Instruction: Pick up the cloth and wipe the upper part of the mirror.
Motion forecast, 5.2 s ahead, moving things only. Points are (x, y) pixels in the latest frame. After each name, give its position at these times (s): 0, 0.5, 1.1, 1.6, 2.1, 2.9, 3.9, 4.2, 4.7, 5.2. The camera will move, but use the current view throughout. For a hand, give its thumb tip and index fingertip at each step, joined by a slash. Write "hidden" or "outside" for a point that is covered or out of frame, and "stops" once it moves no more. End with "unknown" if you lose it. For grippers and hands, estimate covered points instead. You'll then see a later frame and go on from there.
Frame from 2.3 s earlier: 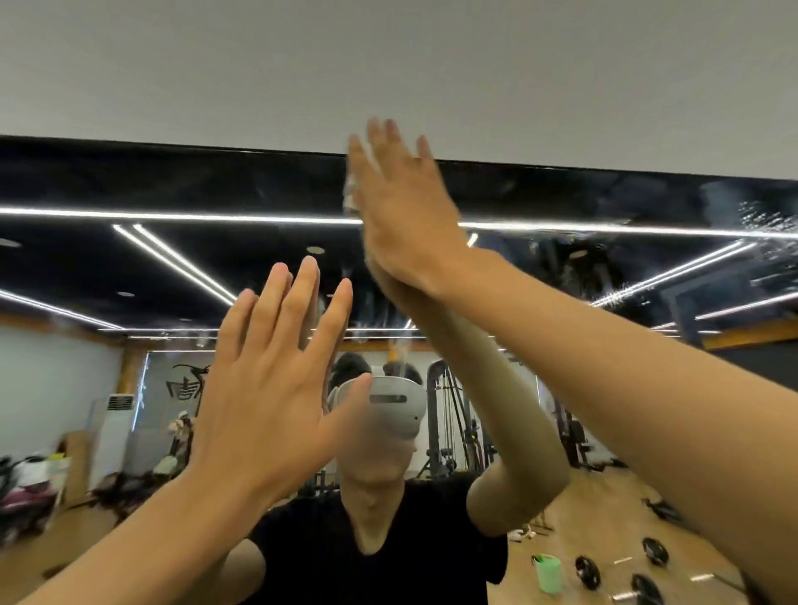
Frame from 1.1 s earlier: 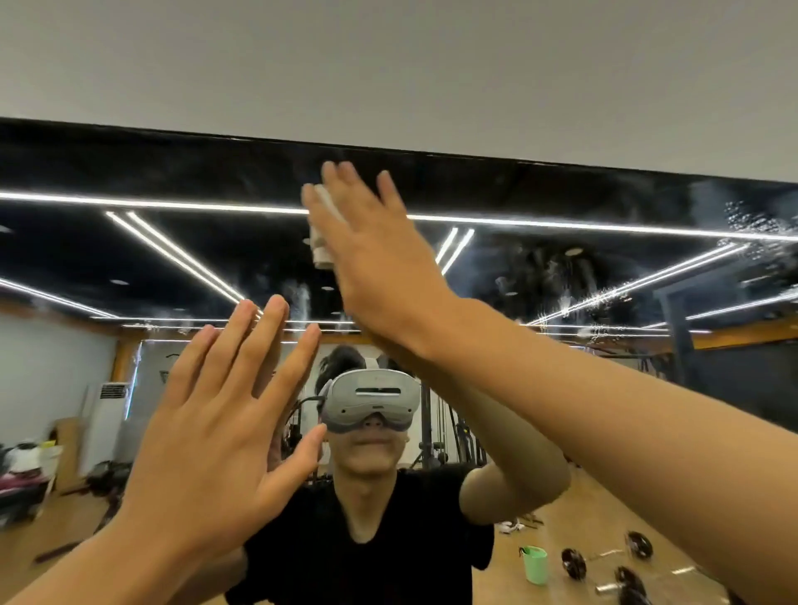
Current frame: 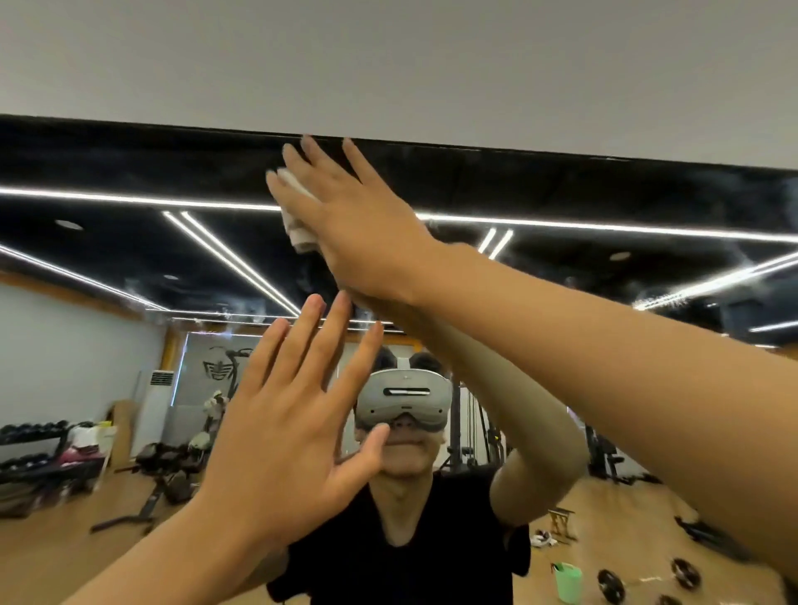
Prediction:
white cloth: (297, 212) (536, 244) (413, 170) (414, 178) (428, 224) (294, 205) (379, 178) (395, 199) (406, 221) (550, 269)
right hand: (318, 223)/(275, 159) (541, 259)/(515, 200) (418, 157)/(391, 111) (421, 163)/(400, 110) (438, 235)/(404, 185) (307, 205)/(277, 135) (383, 160)/(372, 110) (412, 204)/(381, 158) (426, 245)/(402, 167) (562, 292)/(538, 228)

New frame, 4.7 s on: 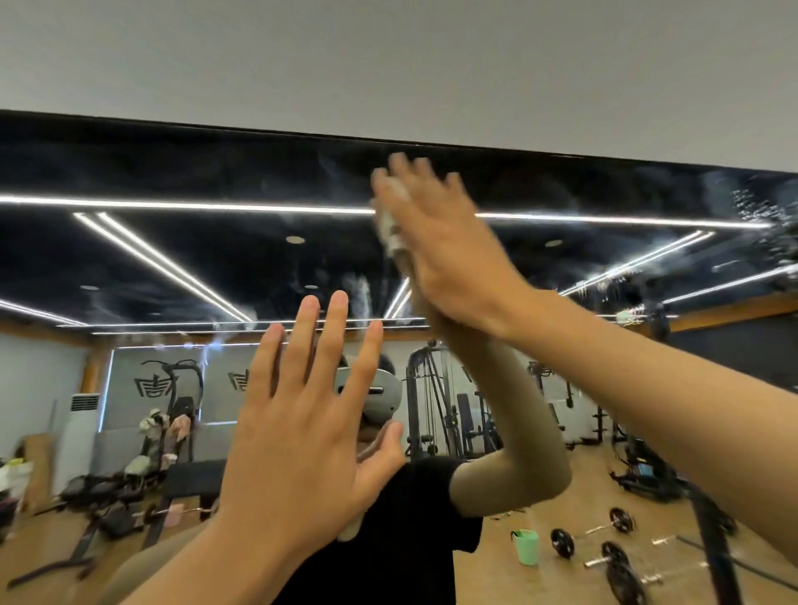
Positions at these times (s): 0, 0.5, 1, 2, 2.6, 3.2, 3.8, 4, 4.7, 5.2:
white cloth: (390, 218) (526, 259) (709, 255) (664, 217) (582, 197) (521, 192) (733, 195) (647, 166) (763, 189) (581, 247)
left hand: (390, 416)/(364, 323) (388, 418)/(358, 323) (645, 374)/(596, 284) (624, 386)/(607, 299) (625, 395)/(607, 301) (625, 394)/(611, 300) (627, 394)/(613, 300) (628, 392)/(611, 302) (627, 386)/(614, 299) (628, 379)/(613, 298)
right hand: (410, 242)/(385, 165) (538, 279)/(513, 222) (724, 265)/(697, 220) (673, 233)/(653, 188) (596, 198)/(573, 150) (535, 190)/(504, 141) (744, 202)/(728, 157) (652, 175)/(653, 125) (789, 194)/(782, 148) (589, 251)/(579, 191)

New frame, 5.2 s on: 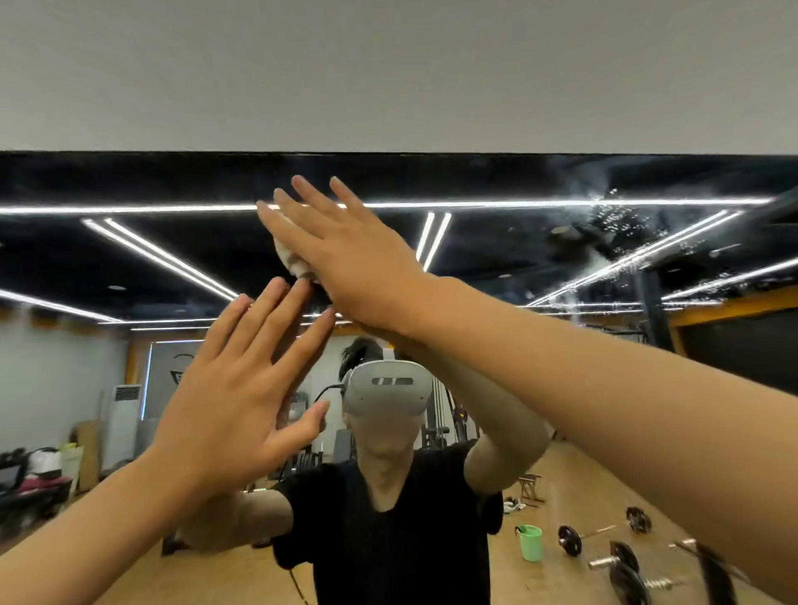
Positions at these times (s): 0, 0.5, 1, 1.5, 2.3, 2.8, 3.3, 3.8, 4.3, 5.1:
white cloth: (292, 251) (525, 206) (349, 179) (552, 180) (313, 248) (495, 258) (709, 256) (693, 232) (492, 235) (556, 183)
left hand: (329, 393)/(325, 305) (328, 396)/(327, 308) (328, 398)/(325, 309) (328, 397)/(327, 308) (330, 399)/(325, 311) (361, 384)/(323, 313) (577, 375)/(558, 294) (546, 383)/(527, 299) (541, 388)/(525, 303) (548, 408)/(549, 317)
right hand: (309, 255)/(269, 192) (540, 213)/(529, 159) (374, 185)/(361, 108) (570, 177)/(567, 130) (333, 264)/(302, 225) (517, 266)/(477, 244) (735, 266)/(684, 238) (710, 250)/(682, 212) (514, 253)/(481, 206) (579, 192)/(541, 160)

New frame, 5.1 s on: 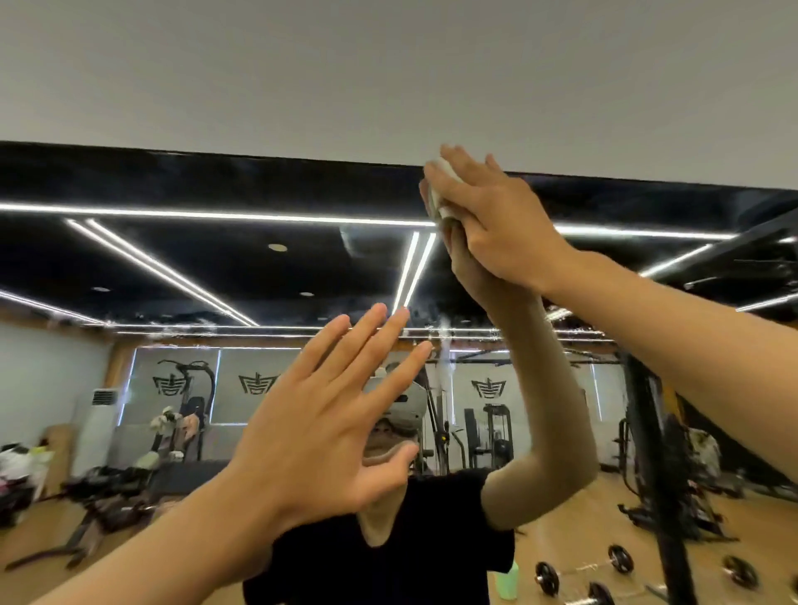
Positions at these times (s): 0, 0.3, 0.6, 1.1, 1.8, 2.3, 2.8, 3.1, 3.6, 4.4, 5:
white cloth: (440, 196) (324, 228) (489, 245) (439, 186) (600, 189) (273, 216) (522, 249) (644, 257) (284, 214) (573, 222) (730, 224)
left hand: (407, 438)/(416, 337) (401, 431)/(414, 337) (400, 431)/(411, 339) (403, 429)/(414, 339) (401, 427)/(414, 339) (399, 429)/(413, 341) (396, 429)/(411, 341) (400, 423)/(415, 341) (401, 428)/(410, 344) (434, 422)/(408, 340) (620, 411)/(601, 320)
right hand: (459, 206)/(428, 172) (348, 242)/(299, 204) (510, 259)/(462, 227) (449, 199)/(436, 147) (607, 204)/(599, 166) (302, 221)/(260, 187) (539, 267)/(502, 230) (655, 271)/(651, 206) (294, 227)/(264, 180) (587, 238)/(566, 180) (741, 238)/(724, 198)

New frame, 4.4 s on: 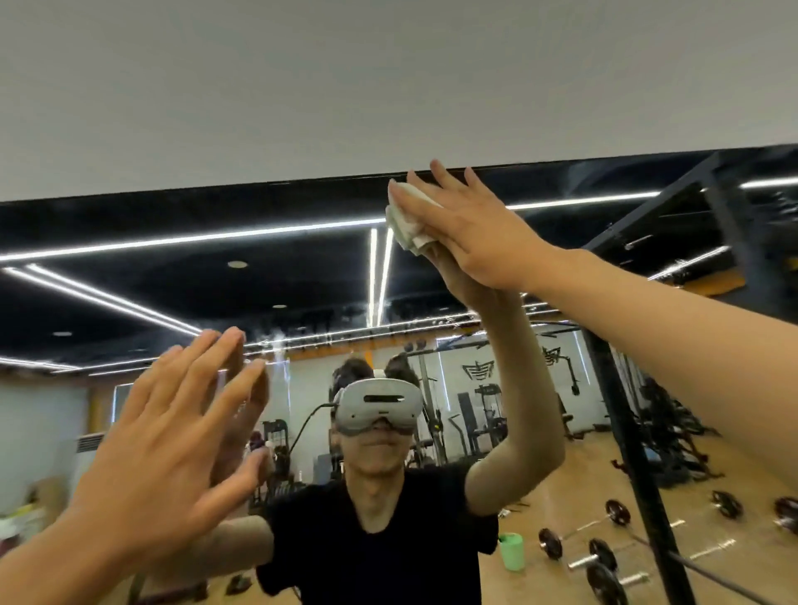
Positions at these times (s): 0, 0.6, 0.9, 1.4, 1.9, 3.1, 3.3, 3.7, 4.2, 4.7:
white cloth: (411, 217) (568, 198) (645, 180) (430, 197) (524, 196) (599, 188) (636, 186) (366, 274) (686, 228) (433, 270)
left hand: (272, 435)/(255, 357) (467, 393)/(446, 308) (467, 399)/(444, 313) (472, 399)/(444, 315) (464, 400)/(444, 316) (462, 405)/(443, 320) (469, 402)/(444, 318) (461, 403)/(438, 322) (474, 396)/(444, 317) (465, 403)/(443, 319)
right hand: (428, 231)/(395, 178) (580, 210)/(558, 175) (661, 191)/(641, 157) (443, 216)/(422, 174) (542, 206)/(517, 179) (623, 191)/(599, 158) (651, 195)/(631, 166) (405, 264)/(366, 255) (708, 235)/(688, 195) (453, 277)/(421, 240)

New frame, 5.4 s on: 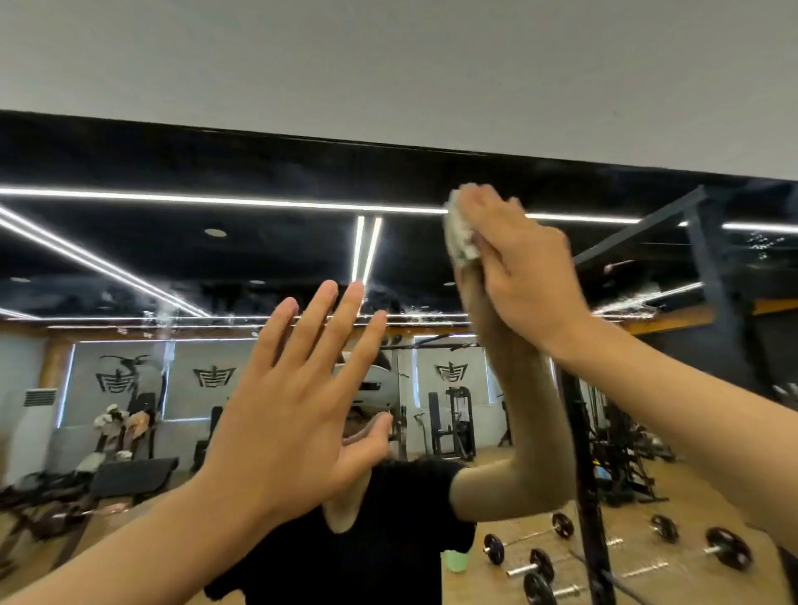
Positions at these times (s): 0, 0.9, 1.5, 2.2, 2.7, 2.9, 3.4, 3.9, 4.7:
white cloth: (463, 227) (566, 202) (607, 197) (526, 192) (632, 179) (504, 183) (657, 227) (514, 259) (623, 196)
left hand: (380, 411)/(368, 316) (378, 410)/(361, 316) (612, 402)/(616, 317) (612, 406)/(610, 320) (610, 409)/(609, 327) (561, 430)/(573, 343) (525, 434)/(542, 344) (534, 436)/(541, 345) (539, 438)/(537, 348)
right hand: (482, 238)/(468, 193) (583, 212)/(572, 173) (617, 221)/(605, 163) (546, 200)/(532, 144) (645, 190)/(628, 149) (518, 204)/(502, 147) (681, 242)/(650, 204) (533, 273)/(495, 243) (637, 211)/(613, 182)

